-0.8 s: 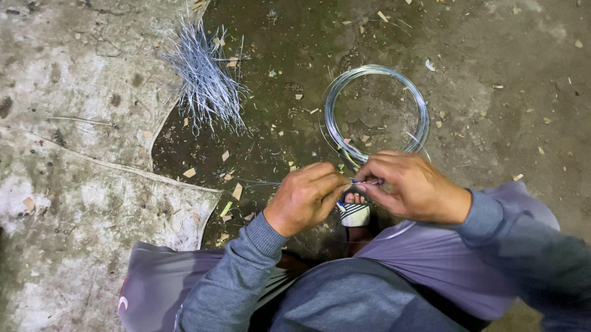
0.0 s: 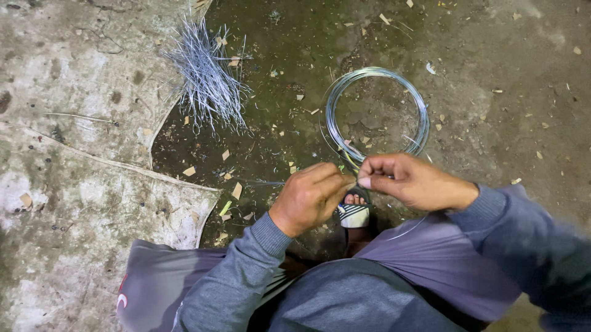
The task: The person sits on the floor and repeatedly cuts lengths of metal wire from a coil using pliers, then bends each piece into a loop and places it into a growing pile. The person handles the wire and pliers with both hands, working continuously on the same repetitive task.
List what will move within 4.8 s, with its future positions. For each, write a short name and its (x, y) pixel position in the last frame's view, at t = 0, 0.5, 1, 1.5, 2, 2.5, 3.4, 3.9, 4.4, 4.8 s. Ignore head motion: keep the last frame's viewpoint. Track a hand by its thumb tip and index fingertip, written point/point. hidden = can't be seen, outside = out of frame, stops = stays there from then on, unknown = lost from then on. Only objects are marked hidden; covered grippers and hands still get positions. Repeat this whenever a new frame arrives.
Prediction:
blue and white handled pliers: hidden (338, 179) (338, 179) (337, 190) (339, 184) (322, 172) (310, 151) (314, 151) (318, 154) (332, 170)
small bunch of wire lengths: (309, 184) (321, 162) (307, 149) (259, 127) (233, 124) (228, 126) (234, 129) (240, 128) (246, 129) (255, 127)
left hand: (349, 187)/(349, 180) (333, 160)/(341, 157) (318, 146)/(321, 145) (271, 128)/(281, 126) (256, 129)/(267, 128) (249, 128)/(259, 126) (254, 130)/(265, 129) (256, 130)/(268, 129) (259, 130)/(270, 129) (262, 128)/(274, 127)
right hand: (361, 183)/(360, 188) (375, 114)/(386, 103) (367, 54)/(371, 13) (336, 214)/(341, 179) (344, 195)/(346, 174) (318, 184)/(323, 192) (299, 163)/(306, 174) (303, 161)/(308, 172) (308, 164)/(309, 171) (328, 180)/(327, 181)

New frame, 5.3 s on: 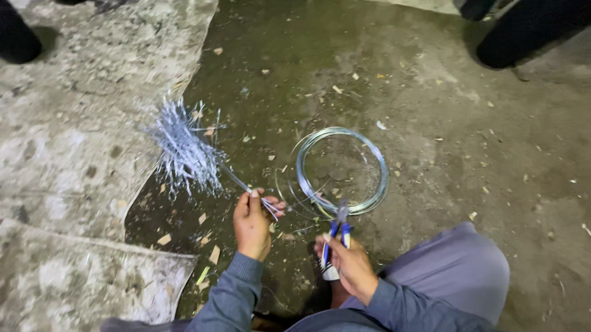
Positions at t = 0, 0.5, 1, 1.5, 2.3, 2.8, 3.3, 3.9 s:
blue and white handled pliers: (340, 222) (332, 222) (368, 203) (328, 203) (329, 205) (336, 182) (328, 217) (295, 231)
small bunch of wire lengths: (248, 189) (313, 165) (261, 189) (290, 246) (261, 204) (278, 223) (303, 138) (308, 157)
left hand: (252, 193)/(262, 191) (311, 217)/(311, 218) (290, 208)/(296, 204) (324, 241)/(325, 240) (247, 214)/(254, 194) (277, 232)/(277, 222) (251, 215)/(264, 214) (261, 217)/(270, 223)
right hand: (327, 235)/(321, 237) (326, 231)/(327, 229) (356, 210)/(355, 215) (319, 216)/(320, 205) (339, 216)/(332, 202) (348, 183)/(340, 176) (322, 231)/(319, 226) (298, 250)/(294, 243)

